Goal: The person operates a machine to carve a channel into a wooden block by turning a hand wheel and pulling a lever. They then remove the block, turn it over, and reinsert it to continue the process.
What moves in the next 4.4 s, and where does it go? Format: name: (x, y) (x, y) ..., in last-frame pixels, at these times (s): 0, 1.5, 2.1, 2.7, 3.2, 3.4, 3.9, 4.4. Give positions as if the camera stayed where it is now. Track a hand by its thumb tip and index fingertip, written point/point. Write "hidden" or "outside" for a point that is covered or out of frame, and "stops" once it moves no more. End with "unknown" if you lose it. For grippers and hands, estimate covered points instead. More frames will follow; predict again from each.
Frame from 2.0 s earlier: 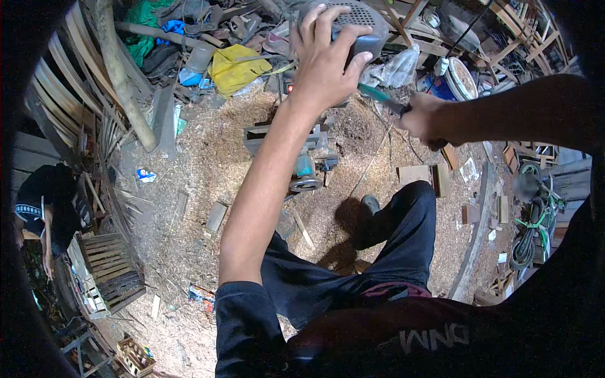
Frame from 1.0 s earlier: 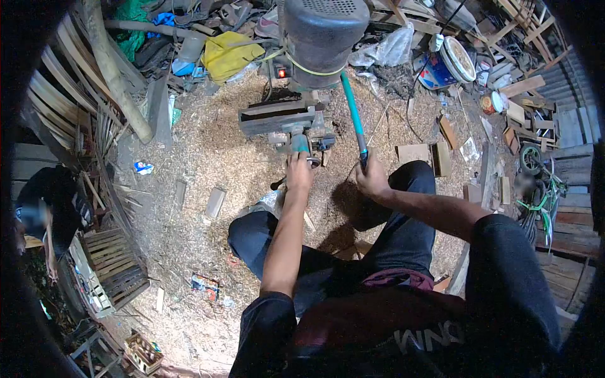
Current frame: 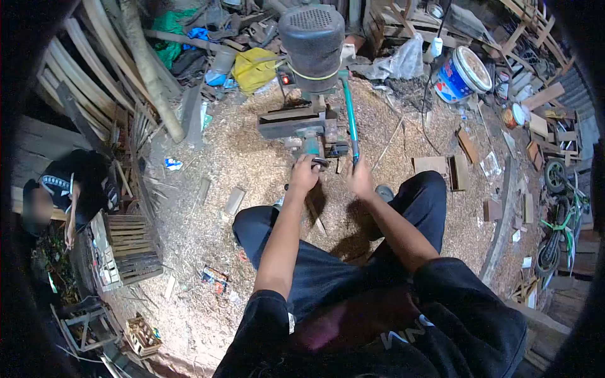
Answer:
black table slide lever: (287, 187) (293, 183) stops
left hand: (315, 166)/(313, 158) (289, 185)/(284, 185) (294, 188)/(289, 184) (299, 178)/(292, 186) (298, 179)/(289, 181) (293, 180)/(285, 181) (293, 186)/(289, 188) (292, 184)/(288, 186)
right hand: (350, 163)/(359, 148) (316, 164)/(320, 151) stops

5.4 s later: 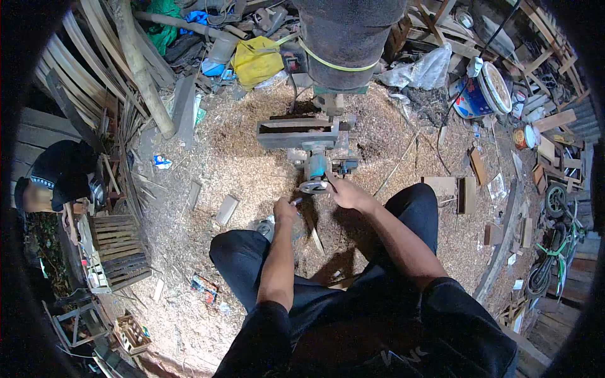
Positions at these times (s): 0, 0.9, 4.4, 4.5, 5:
teal machine lever with black grip: hidden (387, 12) (398, 13) (399, 13) (408, 123)
black table slide lever: (297, 200) (300, 206) (302, 212) stops
left hand: (295, 203)/(288, 204) (294, 203)/(289, 204) (282, 72)/(276, 53) (294, 54)/(276, 25) (370, 84)/(360, 25)

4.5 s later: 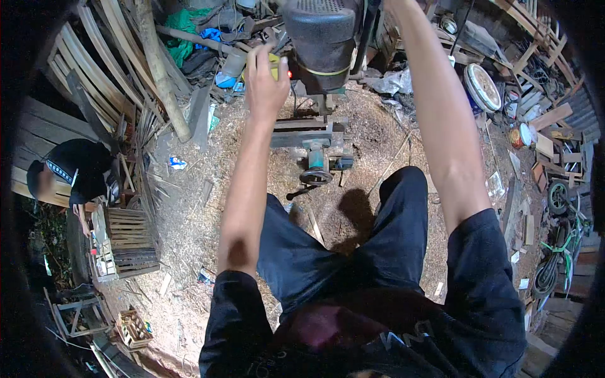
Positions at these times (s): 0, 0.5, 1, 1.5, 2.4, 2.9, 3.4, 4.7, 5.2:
teal machine lever with black grip: (368, 26) (374, 107) (361, 130) (357, 136) (367, 37) (366, 40) (366, 40) (374, 45) (380, 100)
left hand: (287, 62)/(275, 44) (334, 76)/(322, 40) (318, 172)/(314, 156) (327, 183)/(315, 161) (297, 202)/(287, 187) (289, 199)/(288, 195) (287, 196)/(284, 196) (330, 104)/(315, 61) (315, 145)/(299, 112)
right hand: outside (394, 126)/(385, 141) (357, 176)/(368, 165) (352, 178)/(360, 172) (378, 37)/(382, 29) (321, 176)/(323, 168) (327, 159)/(329, 153) (399, 10)/(385, 30) (410, 114)/(387, 124)

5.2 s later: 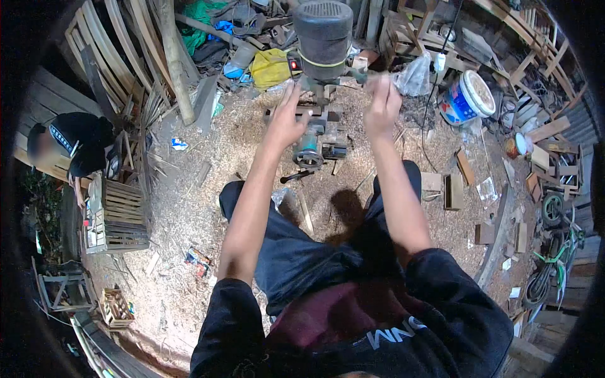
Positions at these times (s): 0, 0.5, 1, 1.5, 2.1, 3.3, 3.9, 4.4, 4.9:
teal machine lever with black grip: (369, 80) (360, 82) (357, 115) (353, 125) (356, 103) (367, 43) (365, 19) (363, 1) (364, 12)
left hand: (308, 112)/(296, 83) (307, 155)/(303, 145) (308, 155)/(303, 149) (307, 153)/(303, 148) (308, 163)/(302, 148) (285, 179)/(285, 180) (286, 158)/(286, 159) (331, 18)/outside unknown
right hand: (387, 78)/(369, 89) (347, 78)/(364, 85) (350, 145)/(361, 133) (345, 161)/(355, 147) (351, 122)/(351, 128) (314, 155)/(318, 153) (323, 145)/(328, 147) outside unknown

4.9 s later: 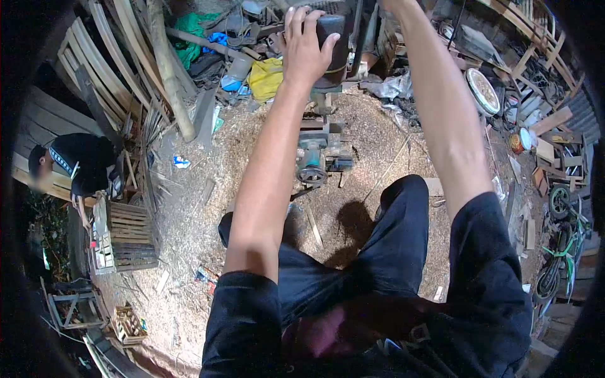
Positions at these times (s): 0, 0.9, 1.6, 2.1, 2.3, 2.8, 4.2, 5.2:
teal machine lever with black grip: (363, 18) (366, 51) (368, 93) (367, 91) (366, 93) (364, 125) (372, 96) (356, 40)

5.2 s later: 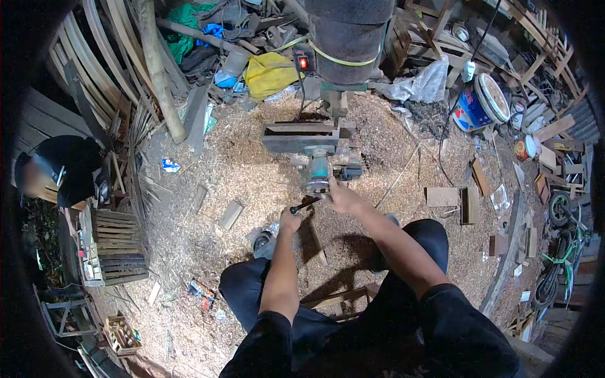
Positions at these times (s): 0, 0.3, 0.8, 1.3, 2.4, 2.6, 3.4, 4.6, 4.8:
left hand: (302, 213)/(289, 207) (302, 208)/(288, 204) (296, 208)/(291, 209) (295, 204)/(292, 208) (302, 210)/(293, 203) (288, 167)/(280, 155) (308, 106)/(299, 69) (327, 171)/(323, 160) (328, 172)/(323, 162)
right hand: (323, 196)/(332, 182) (328, 199)/(332, 181) (326, 198)/(332, 181) (328, 197)/(332, 178) (324, 202)/(331, 176) (337, 190)/(337, 173) (356, 185)/(358, 175) (345, 176)/(348, 178) (349, 173)/(350, 179)

